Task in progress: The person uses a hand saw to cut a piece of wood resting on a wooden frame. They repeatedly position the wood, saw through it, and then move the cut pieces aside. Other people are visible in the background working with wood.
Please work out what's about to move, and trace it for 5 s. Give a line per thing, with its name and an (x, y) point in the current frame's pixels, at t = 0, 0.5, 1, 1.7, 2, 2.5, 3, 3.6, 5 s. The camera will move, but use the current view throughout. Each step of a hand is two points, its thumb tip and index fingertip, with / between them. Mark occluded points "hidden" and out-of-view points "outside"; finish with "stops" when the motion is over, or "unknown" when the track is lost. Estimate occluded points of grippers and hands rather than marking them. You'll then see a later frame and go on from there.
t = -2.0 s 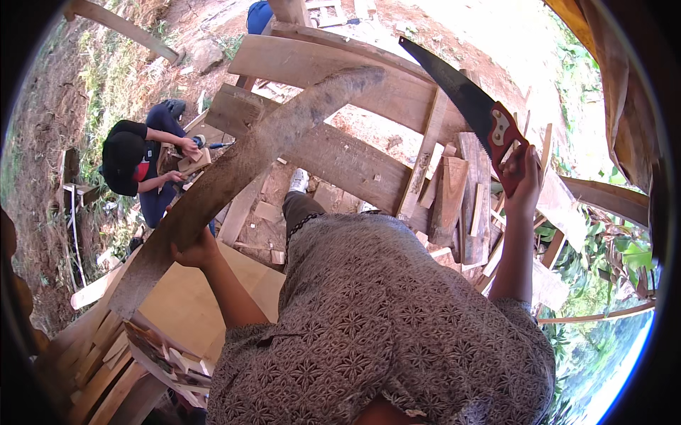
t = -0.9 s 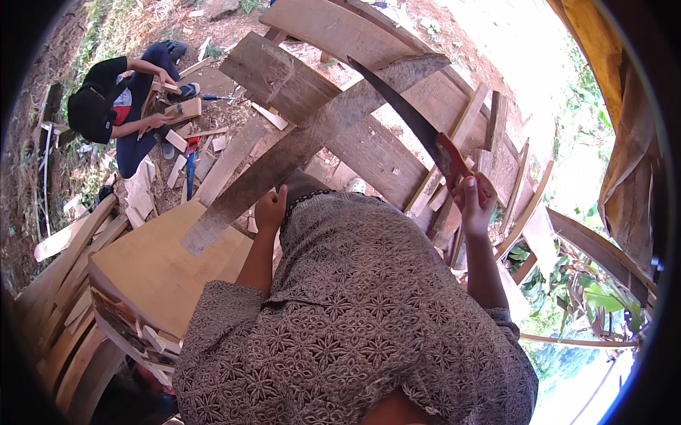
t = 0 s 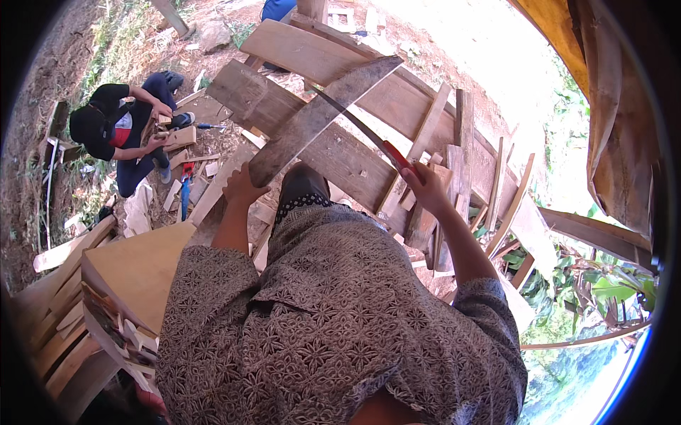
hand saw with red handle: (375, 138) (370, 131) (370, 122) (360, 132) (362, 129) (363, 135) (363, 135) (365, 152) (422, 186)
long weathered plank: (285, 147) (277, 164) (272, 177) (270, 173) (270, 173) (270, 173) (270, 173) (270, 173) (285, 149)
short light wood block: hidden hidden hidden hidden hidden (95, 333) (95, 333) (91, 320) (310, 129)
dark bark-covered wood offcut: hidden hidden (107, 305) (107, 305) (107, 305) (103, 306) (104, 341) (119, 349) hidden
left hand: (269, 191)/(246, 163) (273, 190)/(250, 161) (271, 190)/(253, 175) (138, 352)/(140, 357) (124, 331)/(110, 343) (121, 323)/(104, 332) (121, 344)/(119, 359) (112, 296)/(99, 312) (304, 156)/(295, 124)
right hand: (404, 170)/(409, 177) (407, 170)/(408, 178) (406, 153)/(408, 152) (384, 170)/(390, 167) (385, 175)/(392, 173) (383, 185)/(393, 186) (378, 185)/(389, 189) (377, 189)/(381, 188) (418, 252)/(417, 246)

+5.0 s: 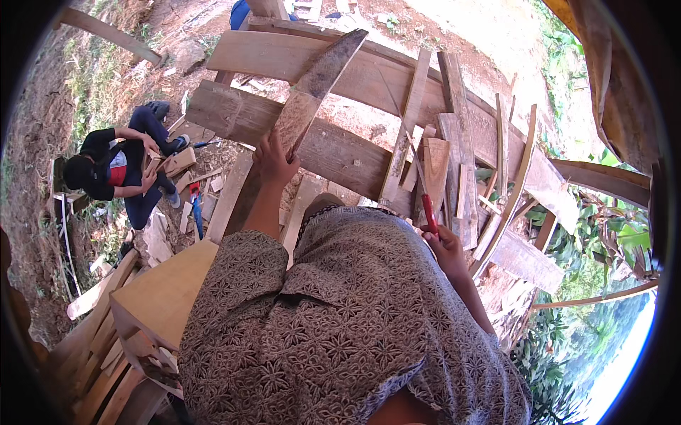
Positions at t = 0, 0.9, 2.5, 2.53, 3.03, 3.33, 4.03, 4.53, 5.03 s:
hand saw with red handle: (417, 165) (410, 143) (415, 150) (414, 150) (408, 144) (402, 142) (399, 134) (402, 132) (364, 96)
long weathered plank: (275, 154) (274, 141) (280, 119) stops
short light wood block: (287, 133) (281, 120) (297, 103) (296, 103) (296, 105) (295, 105) (293, 108) (290, 115) (291, 119)
left hand: (293, 158)/(276, 129) (301, 142)/(279, 111) (313, 122)/(292, 96) (313, 122)/(292, 96) (314, 122)/(292, 96) (312, 121)/(291, 96) (309, 126)/(289, 103) (310, 132)/(281, 106) (316, 114)/(287, 102)
right hand: (425, 235)/(424, 228) (410, 214)/(410, 211) (403, 208)/(404, 203) (403, 208)/(403, 203) (401, 203)/(401, 200) (398, 201)/(397, 197) (412, 195)/(409, 193) (441, 191)/(436, 195) (413, 132)/(414, 131)

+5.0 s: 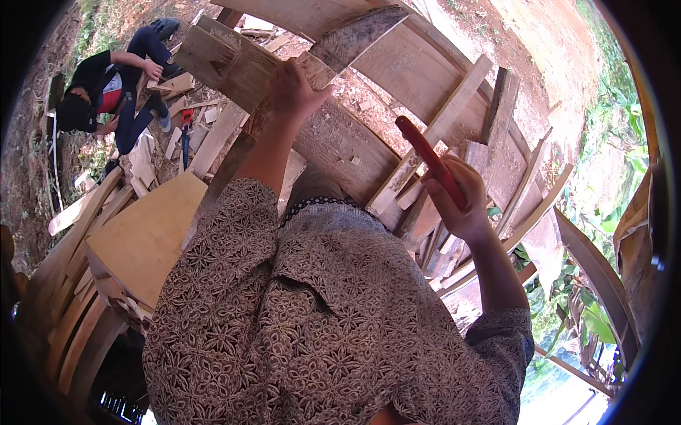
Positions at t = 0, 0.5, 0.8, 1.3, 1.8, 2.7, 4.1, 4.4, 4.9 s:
hand saw with red handle: (388, 109) (373, 103) (391, 118) (395, 121) (347, 75) (383, 109) (307, 46) (390, 104) (354, 77)
right hand: (429, 185)/(431, 182) (411, 159)/(427, 168) (429, 175)/(445, 184) (441, 176)/(458, 185) (386, 117)/(400, 129) (423, 158)/(435, 170) (338, 83)/(351, 93) (435, 161)/(434, 159) (389, 122)/(401, 133)

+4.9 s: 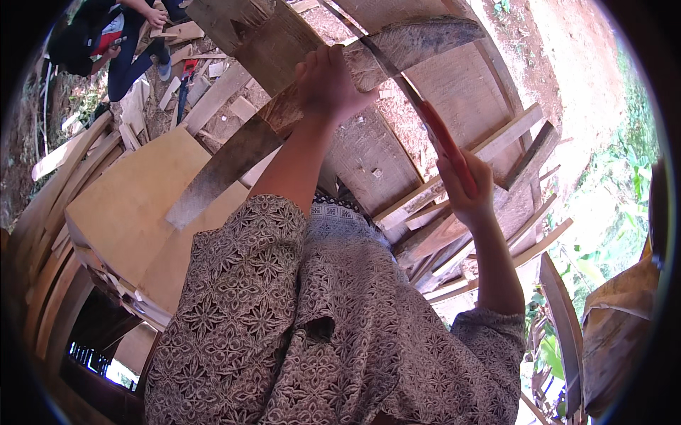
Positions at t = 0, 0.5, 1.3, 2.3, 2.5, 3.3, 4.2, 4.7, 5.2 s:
hand saw with red handle: (413, 93) (384, 59) (414, 37) (412, 77) (376, 99) (447, 166) (431, 168) (422, 126) (425, 126)
long weathered plank: (285, 109) (285, 109) (285, 109) (285, 109) (285, 109) (285, 109) (283, 105) (291, 90) (295, 105)
short light wood block: (321, 87) (321, 82) (322, 81) (73, 246) (78, 249) (101, 233) hidden hidden hidden
left hand: (370, 87)/(337, 52) (372, 83)/(337, 48) (373, 84)/(341, 46) (66, 238)/(63, 239) (58, 244)/(66, 245) (73, 233)/(80, 244) (314, 124)/(303, 95) (337, 39)/(322, 42) (338, 40)/(322, 44)
right hand: (437, 162)/(443, 173) (408, 123)/(415, 132) (444, 120)/(443, 125) (541, 241)/(518, 215) (514, 225)/(489, 210) (497, 297)/(500, 276) (468, 259)/(455, 251) (439, 188)/(447, 196) (442, 190)/(450, 200)

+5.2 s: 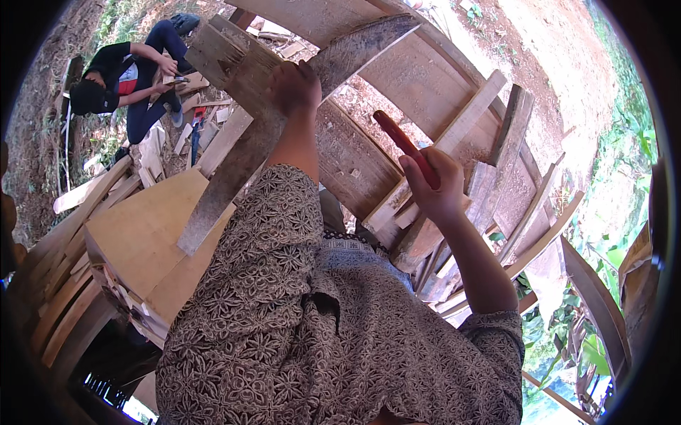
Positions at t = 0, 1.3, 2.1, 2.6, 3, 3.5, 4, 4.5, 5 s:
hand saw with red handle: (367, 104) (411, 150) (337, 76) (328, 64) (392, 123) (336, 76) (300, 44) (335, 71) (379, 121)
right hand: (401, 160)/(416, 171) (449, 219)/(460, 225) (362, 123)/(379, 131) (353, 108)/(372, 120) (426, 200)/(441, 207) (359, 123)/(379, 137) (322, 74)/(339, 85) (358, 114)/(374, 126) (415, 193)/(436, 208)

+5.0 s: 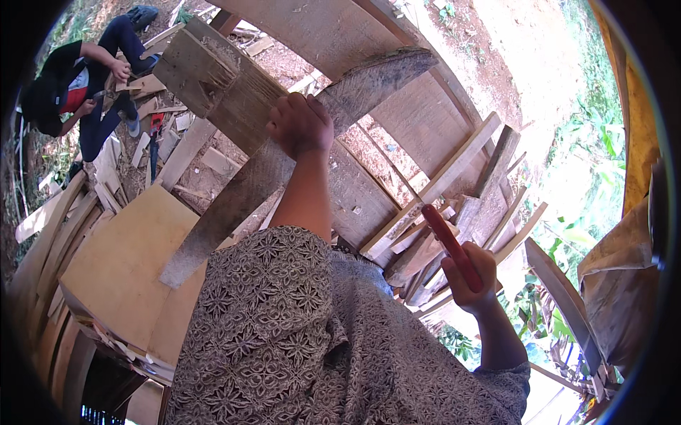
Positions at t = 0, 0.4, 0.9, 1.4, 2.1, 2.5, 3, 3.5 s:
hand saw with red handle: (406, 186) (352, 118) (336, 92) (396, 173) (377, 146) (405, 171) (359, 118) (321, 76)
left hand: (310, 98)/(297, 103) (302, 94)/(288, 101) (303, 93)/(290, 97) (301, 96)/(289, 99) (305, 94)/(293, 98) (300, 91)/(289, 96) (304, 87)/(292, 92) (306, 85)/(294, 89)
right hand: (440, 261)/(454, 270) (378, 175)/(392, 183) (359, 138)/(372, 147) (426, 235)/(437, 242) (408, 203)/(422, 215) (435, 229)/(445, 237) (387, 163)/(400, 172) (350, 118)/(362, 126)

